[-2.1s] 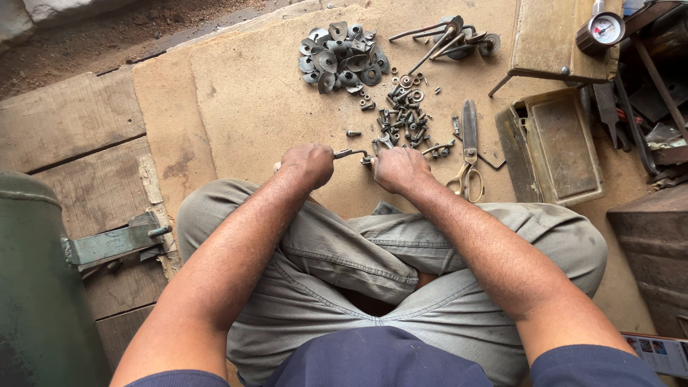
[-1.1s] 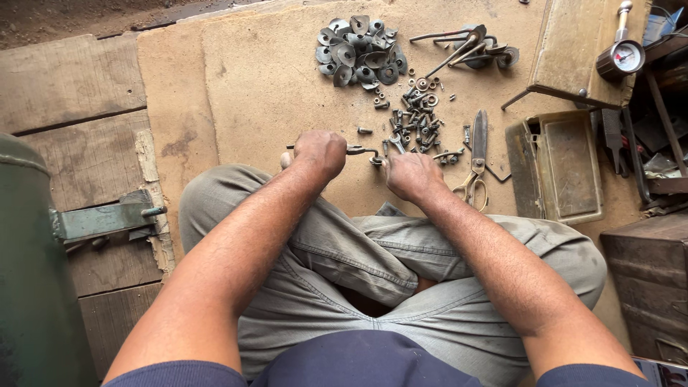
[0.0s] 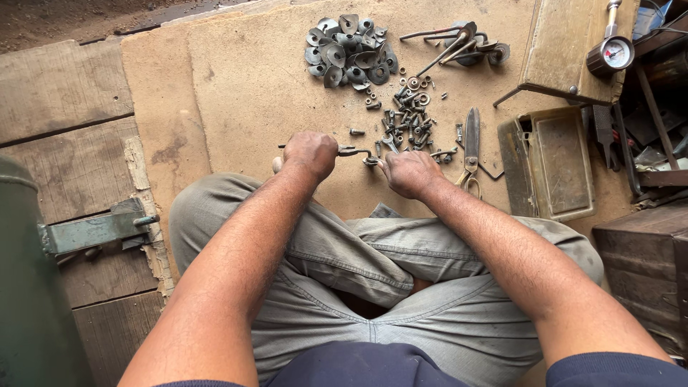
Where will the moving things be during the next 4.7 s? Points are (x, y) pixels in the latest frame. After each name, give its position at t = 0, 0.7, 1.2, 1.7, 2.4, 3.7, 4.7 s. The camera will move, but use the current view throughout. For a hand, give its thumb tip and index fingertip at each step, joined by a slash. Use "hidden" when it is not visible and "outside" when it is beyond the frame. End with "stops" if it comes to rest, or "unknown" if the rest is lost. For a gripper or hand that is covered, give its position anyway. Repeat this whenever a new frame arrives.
long combination wrench: (377, 162) (382, 162) (395, 157) (407, 151) (397, 155) (386, 160) (382, 161)
short open-ended spanner: (393, 148) (393, 148) (426, 129) (434, 117) stops
right hand: (379, 164)/(394, 169) (381, 164)/(393, 165) (404, 142)/(416, 147) (405, 158)/(408, 149) (398, 161)/(396, 155) (400, 163)/(406, 171) (383, 164)/(400, 167)

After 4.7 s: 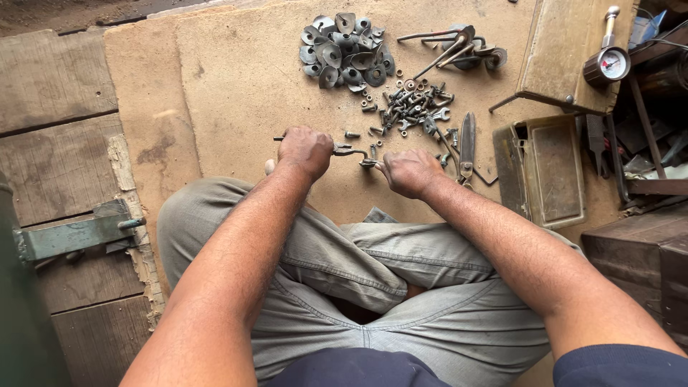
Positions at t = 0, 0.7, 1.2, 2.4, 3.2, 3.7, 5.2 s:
bent metal rod with washer and nut: (354, 152) (354, 148) (355, 154) (368, 132) (361, 136) (371, 123) (374, 126)
metal pliers: (340, 149) (338, 147) (342, 153) (348, 135) (348, 139) (359, 127) (362, 132)
long combination wrench: (376, 164) (377, 162) (388, 166) (397, 151) (383, 148) (382, 136) (405, 131)
left hand: (319, 149)/(315, 147) (316, 144)/(317, 147) (321, 153)/(322, 153) (351, 144)/(331, 142) (341, 149)/(336, 145) (368, 137)/(349, 133) (382, 139)/(374, 148)
right hand: (378, 167)/(393, 170) (379, 163)/(394, 167) (387, 165)/(401, 169) (396, 159)/(405, 160) (378, 153)/(387, 155) (382, 143)/(383, 158) (402, 123)/(399, 125)

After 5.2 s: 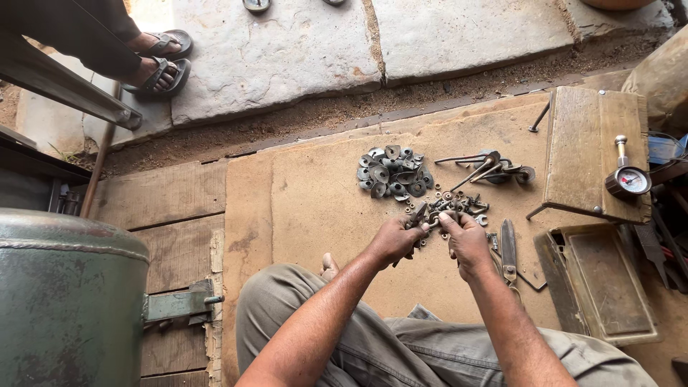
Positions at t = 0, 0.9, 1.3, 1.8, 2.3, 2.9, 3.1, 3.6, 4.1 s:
bent metal rod with washer and nut: (421, 218) (429, 226) (425, 229) (404, 211) (407, 207) (408, 207) (415, 203) (419, 201) (414, 205)
metal pliers: (412, 223) (417, 264) stops
long combination wrench: (448, 223) (458, 224) (455, 231) (451, 242) (456, 212) (456, 221) (463, 215) (481, 197) (442, 213)
left hand: (427, 227)/(423, 236) (397, 248)/(392, 249) (426, 242)/(421, 240) (406, 217)/(398, 216) (405, 206)/(407, 215) (407, 203)/(408, 213) (411, 206)/(413, 215) (420, 207)/(420, 211) (413, 206)/(413, 209)
right hand: (444, 216)/(443, 218) (448, 221)/(451, 232) (435, 224)/(436, 235) (447, 224)/(439, 217) (448, 222)/(444, 214) (451, 225)/(453, 218) (449, 221)/(449, 220) (465, 210)/(464, 206) (455, 220)/(459, 219)

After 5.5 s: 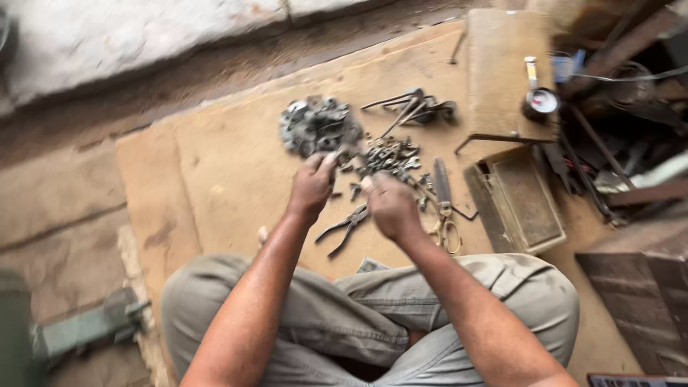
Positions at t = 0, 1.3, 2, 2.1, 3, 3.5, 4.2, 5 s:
bent metal rod with washer and nut: (338, 157) (337, 193) (357, 211) (363, 212) (369, 201) (363, 191) (359, 184) (353, 189)
long combination wrench: (362, 170) (367, 188) (380, 189) (382, 188) (408, 174) (394, 194) (378, 167) (382, 188)
left hand: (337, 154)/(342, 164) (321, 197)/(321, 198) (344, 218)/(345, 227) (348, 215)/(348, 216) (357, 218)/(356, 211) (354, 207)/(353, 205) (361, 199)/(352, 198) (355, 203)/(346, 199)
right hand: (370, 181)/(374, 192) (373, 195)/(381, 200) (389, 195)/(392, 201) (398, 188)/(399, 192) (401, 206)/(405, 211) (393, 212)/(394, 216) (387, 206)/(398, 193) (382, 205)/(386, 209)

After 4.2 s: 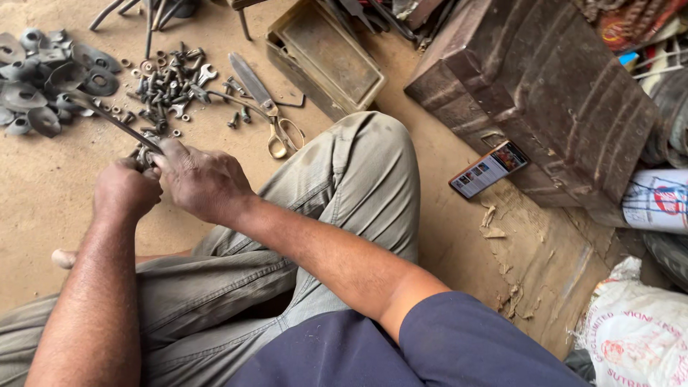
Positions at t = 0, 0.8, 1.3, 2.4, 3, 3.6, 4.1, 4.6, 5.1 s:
bent metal rod with washer and nut: (143, 158) (150, 166) (138, 170) (129, 158) (135, 158) (136, 162) (125, 156) (78, 165) (20, 177)
long combination wrench: (124, 128) (165, 148) (151, 125) (188, 160) stops
left hand: (157, 173)/(149, 177) (164, 180)/(152, 181) (145, 193)/(148, 189) (143, 176)/(137, 177) (149, 178)/(140, 179) (151, 182)/(142, 185) (141, 177)/(134, 182) (75, 150)/(71, 142) (44, 200)/(32, 192)
right hand: (163, 167)/(170, 146) (168, 168)/(182, 169) (162, 173)/(173, 167) (386, 144)/(383, 130) (477, 200)/(504, 182) (460, 187)/(500, 189) (463, 184)/(494, 182) (445, 127)/(452, 117) (143, 157)/(147, 140)

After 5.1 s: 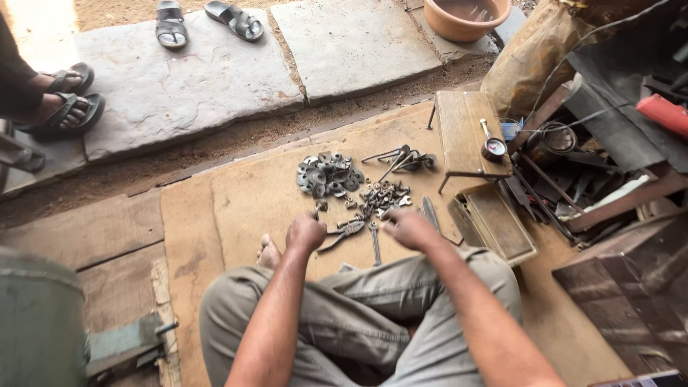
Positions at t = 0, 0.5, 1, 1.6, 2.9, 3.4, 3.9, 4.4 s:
bent metal rod with washer and nut: (318, 211) (331, 205) (320, 219) (329, 223) (333, 228) (333, 227) (302, 196) (313, 204)
long combination wrench: (376, 245) (376, 245) (370, 247) (384, 229) (355, 233) (362, 188) (356, 221) (368, 216)
left hand: (320, 225)/(315, 220) (330, 217)/(327, 216) (328, 224)/(324, 218) (331, 235)/(329, 232) (334, 238)/(327, 237) (333, 237)/(329, 237) (308, 207)/(306, 205) (316, 213)/(314, 214)
right hand: (382, 225)/(384, 218) (365, 249)/(378, 244) (378, 263)/(382, 258) (387, 240)/(391, 237) (352, 232)/(358, 235) (354, 210)/(356, 209) (354, 226)/(358, 222) (372, 224)/(374, 230)

